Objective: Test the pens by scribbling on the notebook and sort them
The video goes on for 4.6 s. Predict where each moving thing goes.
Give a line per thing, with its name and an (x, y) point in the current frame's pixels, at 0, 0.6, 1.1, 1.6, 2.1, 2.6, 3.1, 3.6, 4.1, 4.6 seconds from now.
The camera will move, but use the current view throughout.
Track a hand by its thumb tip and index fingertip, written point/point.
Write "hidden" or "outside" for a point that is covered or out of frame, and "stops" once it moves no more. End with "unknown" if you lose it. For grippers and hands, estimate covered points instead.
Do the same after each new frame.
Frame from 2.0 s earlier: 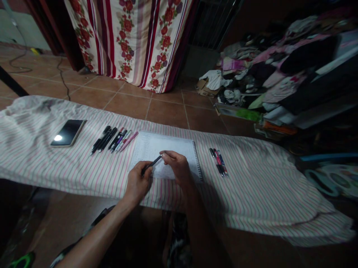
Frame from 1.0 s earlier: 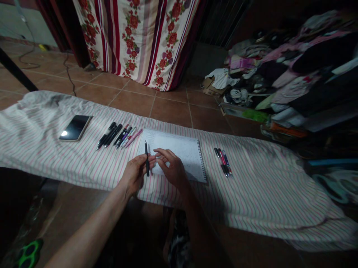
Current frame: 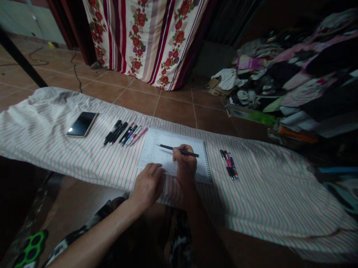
black pen: (179, 150) (168, 159) (161, 160) (159, 158) (160, 158) (160, 158) (180, 152) (229, 165) (252, 168) (254, 166)
left hand: (161, 178)/(166, 173) (152, 191)/(158, 176) (150, 186)/(152, 171) (146, 182)/(150, 171) (147, 182)/(151, 172) (148, 183)/(150, 172) (151, 182)/(150, 177) (160, 184)/(158, 177) (162, 243)/(164, 241) outside
right hand: (175, 148)/(178, 149) (157, 156)/(157, 156) (150, 159)/(150, 159) (149, 157)/(147, 159) (149, 157)/(147, 160) (150, 158)/(148, 160) (169, 151)/(164, 157) (222, 166)/(217, 161) (248, 174)/(253, 173) (251, 173)/(254, 169)

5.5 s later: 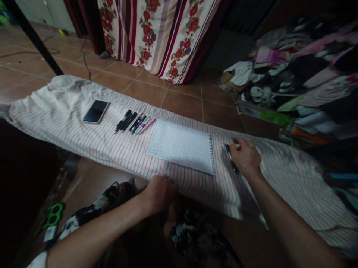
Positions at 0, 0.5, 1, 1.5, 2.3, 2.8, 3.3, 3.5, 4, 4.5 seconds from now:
pink pen: (147, 126) (147, 126) (147, 126) (147, 123) (171, 150) (174, 150) stops
left hand: (173, 193)/(172, 196) (150, 157)/(152, 158) (143, 152)/(147, 152) (145, 150)/(149, 151) (164, 155)/(168, 149) (168, 156)/(169, 150) (170, 156)/(170, 153) (170, 156)/(171, 155) (167, 155)/(170, 149) (167, 158)/(170, 150)
right hand: (233, 144)/(232, 140) (160, 133)/(157, 131) (143, 129)/(143, 127) (144, 128)/(143, 129) (175, 150)/(174, 148) (181, 148)/(178, 149) (181, 148)/(179, 148) (182, 148)/(179, 149) (181, 146)/(175, 148) (182, 147)/(176, 151)

